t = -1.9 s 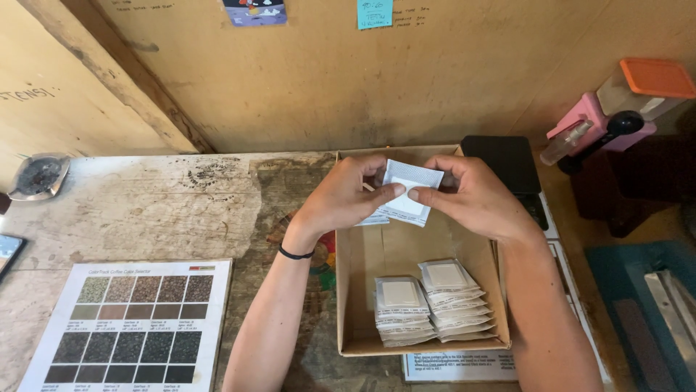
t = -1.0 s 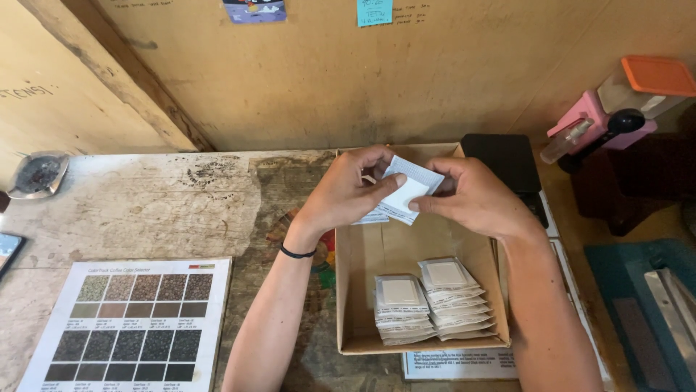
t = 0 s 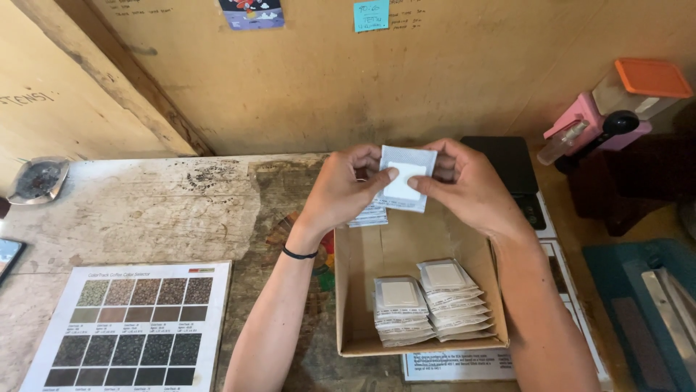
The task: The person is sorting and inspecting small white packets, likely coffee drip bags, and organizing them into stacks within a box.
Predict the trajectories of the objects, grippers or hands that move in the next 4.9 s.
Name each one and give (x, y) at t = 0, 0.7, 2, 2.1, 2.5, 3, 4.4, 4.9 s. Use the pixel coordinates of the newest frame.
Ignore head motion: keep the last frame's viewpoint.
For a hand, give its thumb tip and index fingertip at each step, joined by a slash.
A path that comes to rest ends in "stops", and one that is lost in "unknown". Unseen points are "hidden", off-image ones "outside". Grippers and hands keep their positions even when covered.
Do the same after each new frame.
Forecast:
white drip coffee packet: (406, 179) (369, 179) (348, 177) (349, 178) (355, 179) (368, 169) stops
white drip coffee packet: (444, 274) (444, 274) (444, 274) (444, 274) (444, 274) (434, 275) (428, 220) (422, 216)
left hand: (394, 174)/(392, 166) (352, 178)/(358, 166) (360, 209)/(365, 185) (360, 211)/(364, 185) (368, 219)/(377, 190) (415, 272)/(410, 261) (423, 216)/(423, 198) (425, 205)/(425, 194)
right hand: (409, 186)/(415, 157) (388, 183)/(389, 175) (382, 202)/(370, 181) (385, 197)/(370, 177) (424, 256)/(421, 247) (426, 300)/(435, 279) (432, 210)/(431, 203) (437, 201)/(438, 200)

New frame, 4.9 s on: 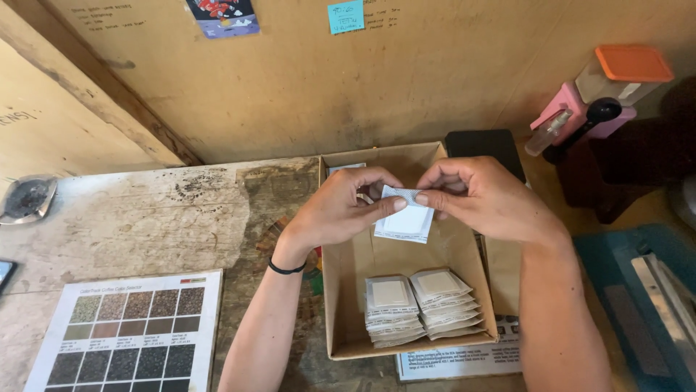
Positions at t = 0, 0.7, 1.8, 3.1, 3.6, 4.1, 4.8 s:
white drip coffee packet: (406, 215) (416, 211) (415, 209) (418, 201) (409, 196) (375, 173) (340, 182)
left hand: (404, 204)/(405, 193) (406, 196)/(404, 201) (410, 192)/(411, 194) (404, 216)/(396, 207) (397, 197)/(392, 198) (367, 171)/(371, 165) (336, 200)/(349, 193)
right hand: (417, 199)/(419, 198) (424, 192)/(428, 192) (411, 201)/(420, 192) (417, 223)/(414, 197) (409, 194)/(414, 184) (393, 176)/(395, 152) (348, 179)/(361, 169)

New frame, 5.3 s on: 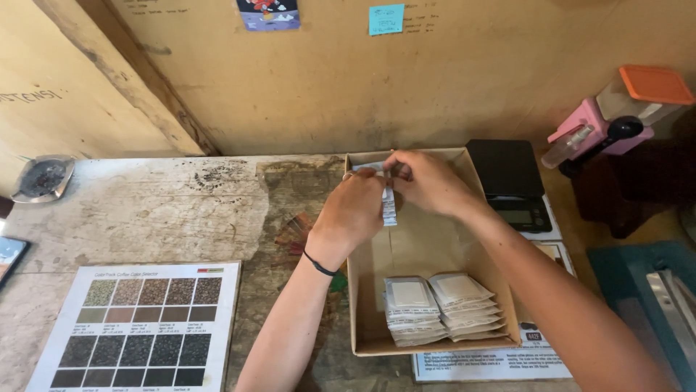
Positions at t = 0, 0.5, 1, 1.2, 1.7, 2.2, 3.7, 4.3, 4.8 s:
white drip coffee packet: (372, 174) (390, 179) (390, 179) (390, 179) (390, 179) (390, 179) (390, 179) (390, 179) hidden
white drip coffee packet: (408, 293) (408, 293) (408, 293) (407, 293) (410, 276) (436, 212) (443, 209) (447, 212) (445, 203)
left hand: (372, 209)/(379, 196) (393, 219)/(398, 213) (411, 233)/(407, 243) (411, 232)/(406, 241) (408, 229)/(400, 238) (431, 242)/(410, 226) (447, 192)/(450, 187) (447, 184)/(447, 189) (440, 183)/(437, 187)
right hand: (389, 184)/(385, 171) (421, 256)/(416, 255) (415, 323)/(411, 293) (420, 314)/(414, 295) (418, 272)/(406, 270) (452, 212)/(441, 205) (459, 194)/(461, 196) (454, 195)/(458, 193) (455, 199)/(457, 191)

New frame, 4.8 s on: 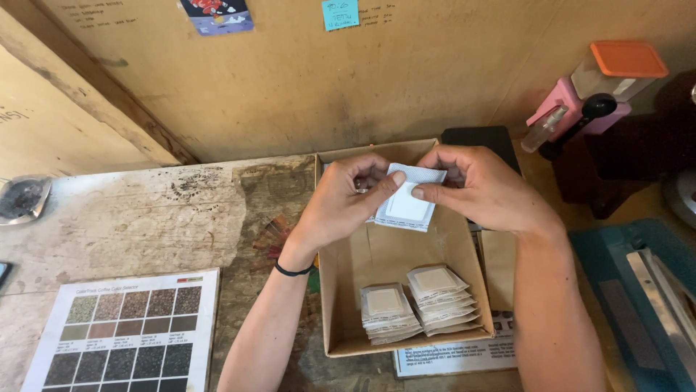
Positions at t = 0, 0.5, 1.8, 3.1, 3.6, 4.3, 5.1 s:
white drip coffee packet: (410, 197) (406, 193) (407, 192) (398, 173) (371, 166) (343, 180) (344, 178)
left hand: (397, 178)/(396, 182) (387, 164)/(394, 174) (394, 200)/(394, 185) (381, 176)/(383, 180) (341, 161)/(337, 153) (336, 208)/(335, 180) (349, 213)/(346, 177)
right hand: (414, 194)/(416, 185) (410, 200)/(405, 166) (410, 202)/(420, 194) (402, 171)/(400, 150) (380, 165)/(404, 146) (349, 181)/(353, 162) (391, 236)/(385, 232)

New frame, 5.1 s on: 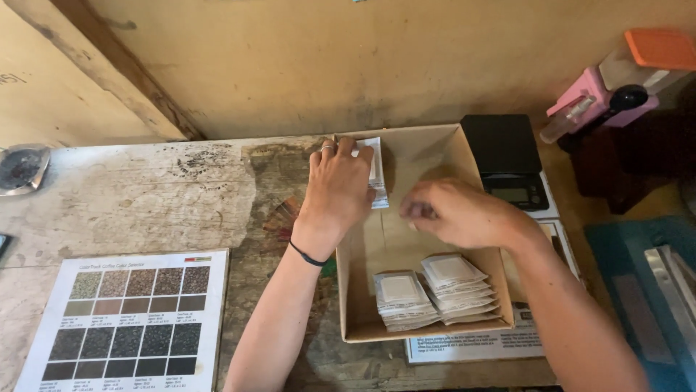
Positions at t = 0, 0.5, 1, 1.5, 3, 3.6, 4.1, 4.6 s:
white drip coffee packet: (451, 270) (442, 269) (445, 285) (430, 237) (428, 176) (428, 184) (430, 182) (429, 171)
left hand: (369, 197)/(367, 160) (428, 240)/(422, 234) (420, 236)/(413, 232) (416, 219)/(418, 213) (422, 162)/(428, 152) (431, 148)/(436, 147) (435, 146)/(434, 146) (438, 158)/(429, 151)
right hand: (415, 223)/(408, 219) (429, 282)/(444, 275) (436, 264)/(442, 259) (436, 252)/(444, 251) (445, 160)/(439, 154) (440, 162)/(438, 158) (427, 174)/(436, 167) (427, 165)/(435, 161)

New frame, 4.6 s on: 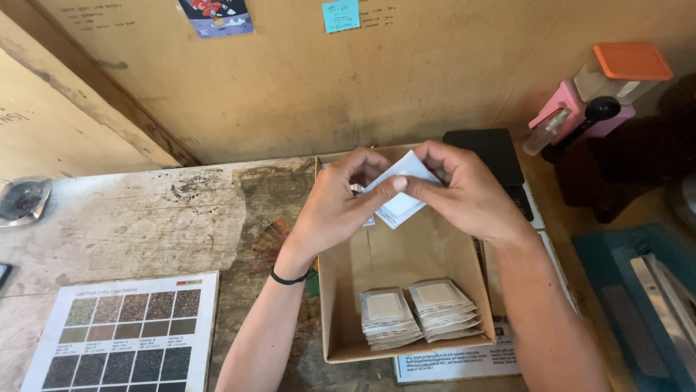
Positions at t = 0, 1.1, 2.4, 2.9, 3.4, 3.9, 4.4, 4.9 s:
white drip coffee packet: (400, 189) (393, 185) (349, 167) (360, 144) (341, 172) (344, 177) (347, 177) (349, 181)
left hand: (401, 179)/(395, 172) (390, 182)/(395, 173) (328, 171)/(324, 151) (293, 150)/(296, 139) (328, 180)/(337, 165) (341, 201)/(344, 173) (338, 208)/(340, 175) (344, 209)/(348, 173)
right hand: (394, 185)/(403, 181) (404, 172)/(405, 170) (361, 164)/(379, 150) (366, 141)/(375, 124) (343, 174)/(362, 156) (349, 166)/(364, 157) (352, 172)/(355, 162) (358, 173)/(352, 157)

